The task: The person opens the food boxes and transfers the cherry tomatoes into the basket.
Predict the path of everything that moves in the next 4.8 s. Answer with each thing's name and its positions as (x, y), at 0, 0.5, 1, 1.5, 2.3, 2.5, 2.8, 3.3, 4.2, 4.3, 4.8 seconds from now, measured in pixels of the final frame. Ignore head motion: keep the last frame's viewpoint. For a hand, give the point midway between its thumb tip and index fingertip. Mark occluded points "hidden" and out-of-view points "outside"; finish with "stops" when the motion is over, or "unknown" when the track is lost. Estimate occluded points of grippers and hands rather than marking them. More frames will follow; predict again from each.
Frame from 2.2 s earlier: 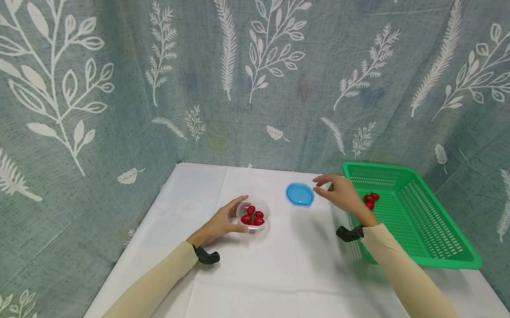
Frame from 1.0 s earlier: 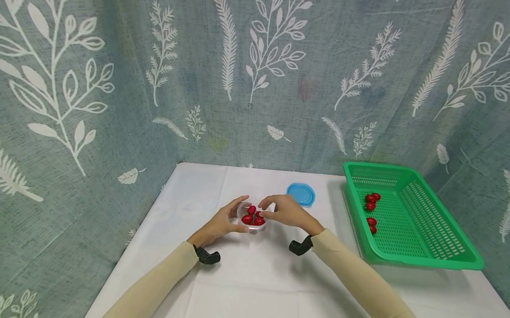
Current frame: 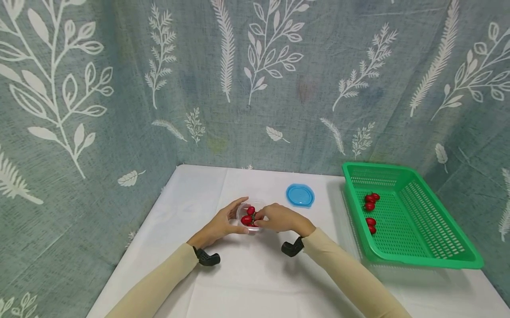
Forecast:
red cherry tomato: (256, 223) (255, 222) (256, 221) (260, 216) (275, 198) (280, 196) (289, 192) (308, 188) (341, 188) (345, 188) (362, 189)
right hand: (246, 224) (242, 225) (244, 225) (248, 217) (263, 200) (268, 198) (277, 195) (296, 191) (329, 190) (332, 190) (349, 190)

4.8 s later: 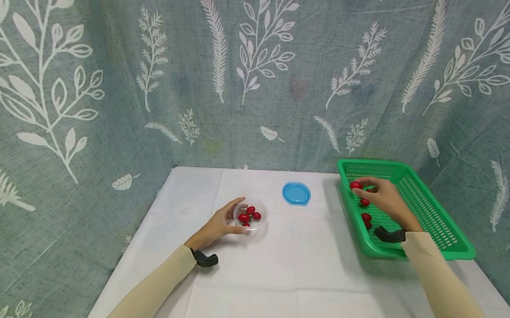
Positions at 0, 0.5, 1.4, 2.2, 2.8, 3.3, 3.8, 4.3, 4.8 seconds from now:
red cherry tomato: (355, 185) (367, 188) (379, 192) (397, 225) stops
right hand: (343, 187) (354, 188) (366, 191) (365, 191) (341, 185) (319, 187) (294, 189) (266, 198) (246, 209)

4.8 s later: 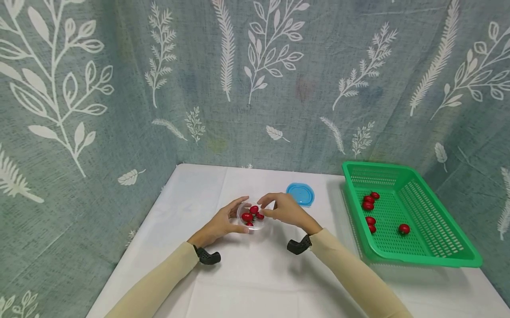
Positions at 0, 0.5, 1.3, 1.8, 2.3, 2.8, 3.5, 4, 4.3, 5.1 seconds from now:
small red cherry tomato: (249, 223) (249, 223) (251, 223) (249, 223) (250, 221) (256, 219) (268, 203) (286, 190) (296, 185) (326, 179)
right hand: (250, 208) (245, 219) (241, 224) (238, 224) (241, 222) (245, 219) (257, 203) (275, 192) (283, 186) (314, 180)

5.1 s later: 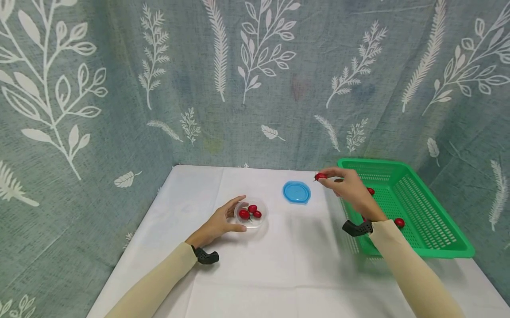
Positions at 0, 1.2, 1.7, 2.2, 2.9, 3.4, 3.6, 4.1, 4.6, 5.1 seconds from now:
small red cherry tomato: (320, 176) (365, 180) (375, 185) (381, 189) (391, 216) stops
right hand: (308, 177) (354, 180) (364, 185) (370, 189) (373, 189) (347, 182) (333, 181) (294, 188) (259, 200) (240, 209)

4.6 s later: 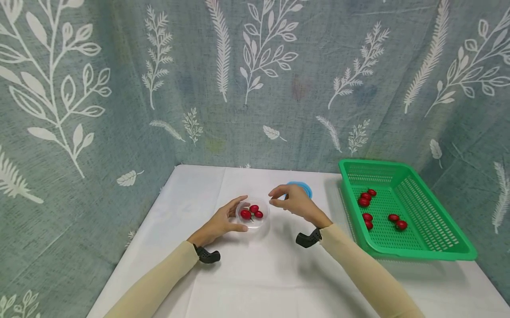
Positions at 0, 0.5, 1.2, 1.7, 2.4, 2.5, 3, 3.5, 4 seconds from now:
right hand: (260, 200) (241, 209) (236, 217) (242, 220) stops

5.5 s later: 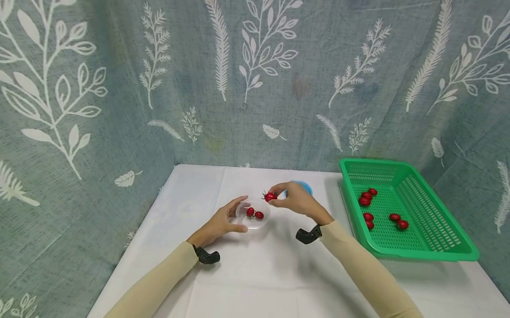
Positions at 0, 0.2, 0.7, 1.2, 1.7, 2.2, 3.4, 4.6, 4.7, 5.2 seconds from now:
red cherry tomato: (270, 197) (276, 194) (289, 190) (303, 188) (320, 185) (341, 184) (374, 188) (381, 209) stops
right hand: (258, 201) (264, 197) (277, 192) (290, 190) (308, 188) (328, 186) (361, 189) (372, 193) (371, 192) (351, 183)

